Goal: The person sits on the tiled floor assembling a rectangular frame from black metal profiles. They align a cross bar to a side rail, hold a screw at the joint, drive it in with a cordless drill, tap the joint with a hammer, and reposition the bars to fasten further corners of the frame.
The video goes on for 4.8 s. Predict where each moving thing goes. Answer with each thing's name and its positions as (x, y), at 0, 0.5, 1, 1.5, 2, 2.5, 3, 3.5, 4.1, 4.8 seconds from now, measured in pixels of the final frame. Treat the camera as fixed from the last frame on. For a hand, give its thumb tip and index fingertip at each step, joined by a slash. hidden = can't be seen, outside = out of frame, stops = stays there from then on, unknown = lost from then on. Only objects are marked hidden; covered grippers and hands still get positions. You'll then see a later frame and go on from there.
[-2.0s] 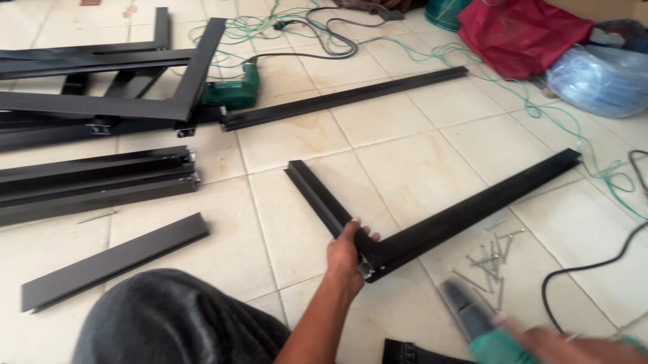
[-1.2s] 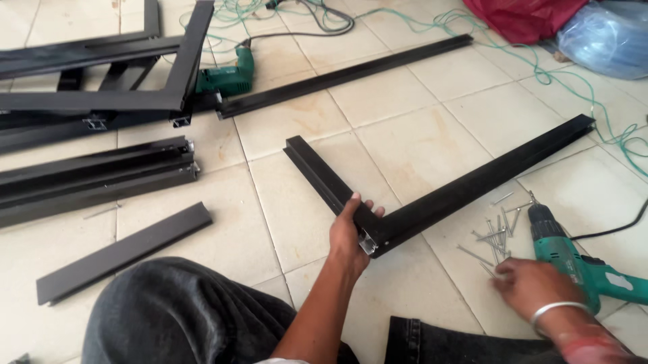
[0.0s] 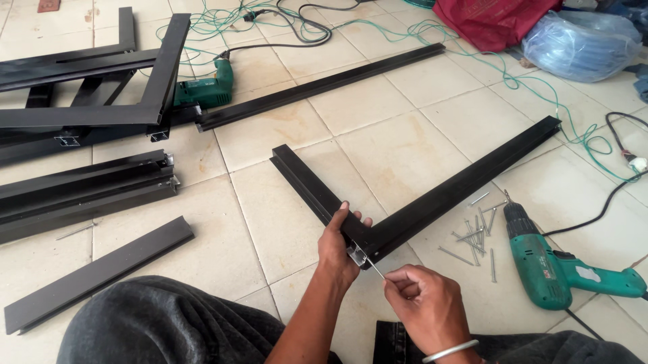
L-shaped black metal frame section: (432, 204) (435, 206) (433, 208) (434, 208) (434, 208) (433, 206) (429, 195) (418, 191) stops
teal drill with black chuck: (542, 266) (542, 266) (542, 266) (542, 266) (542, 266) (542, 266) (527, 255) (416, 324) (429, 326) (430, 334)
long silver screw: (378, 271) (372, 262) (372, 263) (374, 260) (375, 263) (375, 264) (364, 253) (346, 243) (348, 247) (348, 250)
left hand: (345, 206)/(351, 208) (345, 208)/(352, 207) (345, 208)/(354, 206) (347, 210)/(355, 208) (346, 210)/(355, 212) (344, 205)/(353, 209) (337, 194)/(345, 195) (322, 187)/(332, 191) (323, 188)/(332, 193) (328, 193)/(335, 196)
right hand: (384, 283)/(388, 279) (378, 275)/(382, 272) (376, 272)/(380, 262) (382, 266)/(381, 265) (381, 273)/(389, 274) (517, 289)/(505, 240) (526, 276)/(524, 208) (447, 331)/(424, 305) (448, 331)/(426, 297) (450, 334)/(418, 302)

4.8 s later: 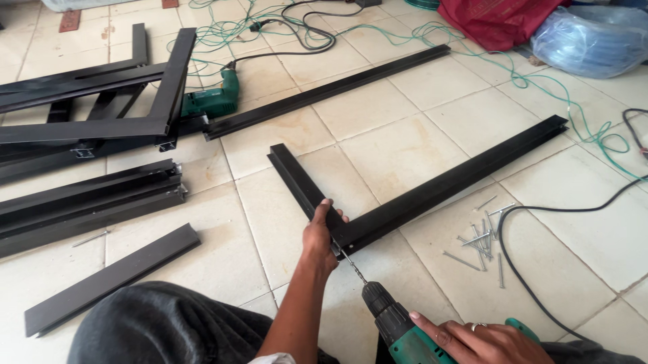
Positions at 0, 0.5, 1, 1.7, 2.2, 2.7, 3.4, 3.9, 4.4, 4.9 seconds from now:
teal drill with black chuck: (417, 346) (416, 361) (414, 360) (409, 359) outside outside outside outside (418, 363) (419, 359)
right hand: (450, 344)/(417, 311) (443, 356)/(415, 311) (437, 354)/(411, 310) (435, 351)/(408, 303) outside/(406, 301) outside/(406, 298) (425, 362)/(407, 297) (425, 363)/(405, 298) (426, 355)/(406, 298) (428, 355)/(408, 300)

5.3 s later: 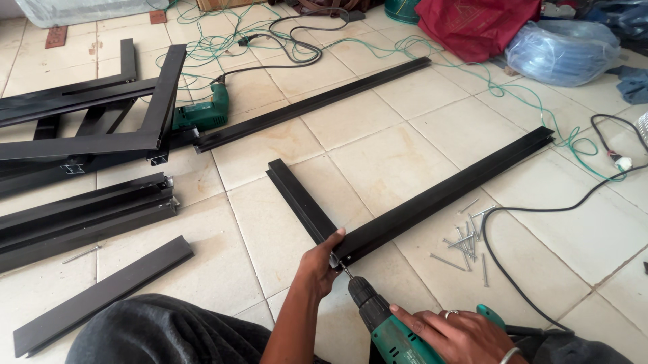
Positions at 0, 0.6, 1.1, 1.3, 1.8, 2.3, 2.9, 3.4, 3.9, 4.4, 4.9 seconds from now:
L-shaped black metal frame section: (415, 209) (416, 205) (418, 206) (419, 205) (423, 209) (427, 207) (428, 209) (429, 214) (439, 216) stops
teal drill with black chuck: (405, 342) (405, 339) (405, 340) (405, 340) (404, 341) (402, 337) (405, 338) (391, 338) (383, 330) stops
long silver screw: (341, 264) (342, 258) (343, 259) (343, 258) (344, 261) (350, 257) (353, 258) hidden hidden hidden hidden
left hand: (341, 229)/(344, 240) (335, 229)/(344, 242) (335, 228)/(342, 238) (335, 228)/(342, 238) (336, 228)/(344, 240) (342, 227)/(350, 236) (336, 202)/(343, 212) (341, 207)/(346, 210) (354, 198)/(364, 208) (343, 190)/(354, 208) (344, 184)/(355, 207)
right hand: (419, 350)/(399, 302) (418, 348)/(403, 299) (417, 346)/(399, 294) (417, 347)/(399, 296) (415, 350)/(397, 299) (430, 340)/(403, 308) (442, 328)/(410, 316) (423, 339)/(402, 318) (395, 240)/(385, 249) (382, 251)/(376, 254) (383, 251)/(375, 251)

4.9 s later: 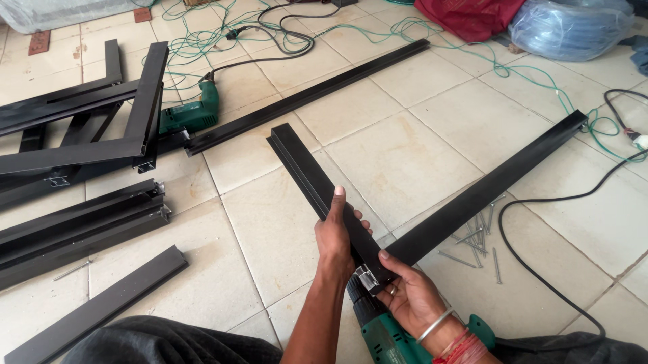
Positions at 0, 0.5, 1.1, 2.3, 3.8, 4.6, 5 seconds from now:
L-shaped black metal frame section: (450, 217) (450, 221) (460, 220) (465, 217) (411, 197) (411, 200) (400, 203)
teal drill with black chuck: (391, 340) (391, 340) (391, 340) (391, 340) (411, 330) stops
left hand: (340, 187)/(353, 211) (342, 188)/(352, 209) (340, 189)/(356, 209) (345, 193)/(361, 211) (303, 192)/(310, 196) (310, 199)/(313, 198) (285, 204)/(303, 201)
right hand: (386, 256)/(377, 256) (385, 256)/(375, 258) (387, 253)/(377, 255) (385, 247)/(374, 255) (429, 342)/(416, 286) (426, 353)/(410, 285) (428, 346)/(412, 287)

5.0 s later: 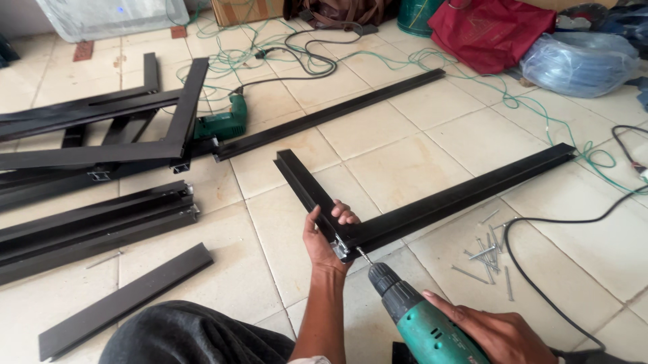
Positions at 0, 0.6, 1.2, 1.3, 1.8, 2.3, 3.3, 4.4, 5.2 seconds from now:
L-shaped black metal frame section: (425, 210) (425, 212) (426, 211) (426, 210) (426, 210) (426, 210) (428, 213) (430, 214) (437, 216)
teal drill with black chuck: (434, 332) (437, 331) (438, 328) (439, 328) (438, 329) (444, 338) (444, 342) (428, 342) (443, 342)
left hand: (318, 205)/(334, 204) (329, 206)/(332, 213) (334, 209)/(334, 215) (334, 209)/(334, 215) (335, 209)/(334, 215) (333, 209)/(332, 216) (335, 209)/(334, 216) (336, 210)/(338, 216) (346, 211)/(346, 219)
right hand: (449, 344)/(436, 287) (443, 341)/(427, 276) (446, 335)/(430, 278) (446, 335)/(429, 278) (443, 339)/(428, 277) (447, 342)/(427, 283) (446, 342)/(424, 279) (448, 353)/(421, 295) (471, 353)/(447, 306)

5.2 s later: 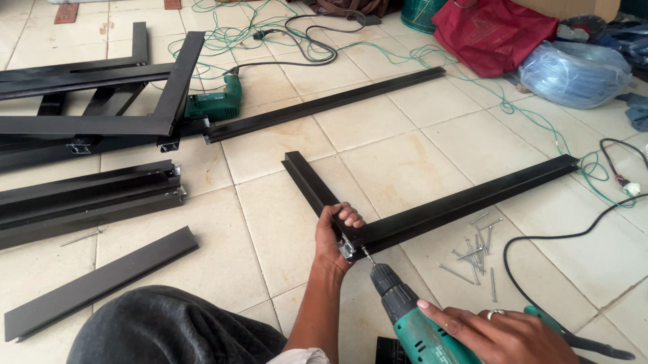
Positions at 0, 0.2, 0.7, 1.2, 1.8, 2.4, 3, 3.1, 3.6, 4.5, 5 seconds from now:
L-shaped black metal frame section: (431, 215) (423, 215) (424, 214) (425, 215) (425, 215) (426, 213) (428, 213) (428, 213) (423, 214) (415, 226) (421, 229)
teal drill with black chuck: (429, 339) (445, 333) (416, 346) (420, 344) (426, 338) (433, 331) (426, 336) (420, 340) (460, 361) (551, 293) (551, 293)
left hand: (340, 204)/(340, 212) (334, 202)/(335, 209) (336, 204)/(337, 210) (338, 203)/(339, 210) (338, 204)/(338, 209) (337, 203)/(336, 211) (338, 199)/(338, 205) (338, 198)/(338, 205) (336, 202)/(346, 201) (334, 222)/(305, 226) (326, 200)/(310, 184)
right hand: (454, 351)/(435, 304) (463, 353)/(448, 300) (438, 351)/(419, 308) (439, 350)/(423, 301) (438, 356)/(427, 290) (440, 347)/(436, 286) (436, 351)/(423, 287) (435, 357)/(422, 298) outside/(466, 328) outside unknown

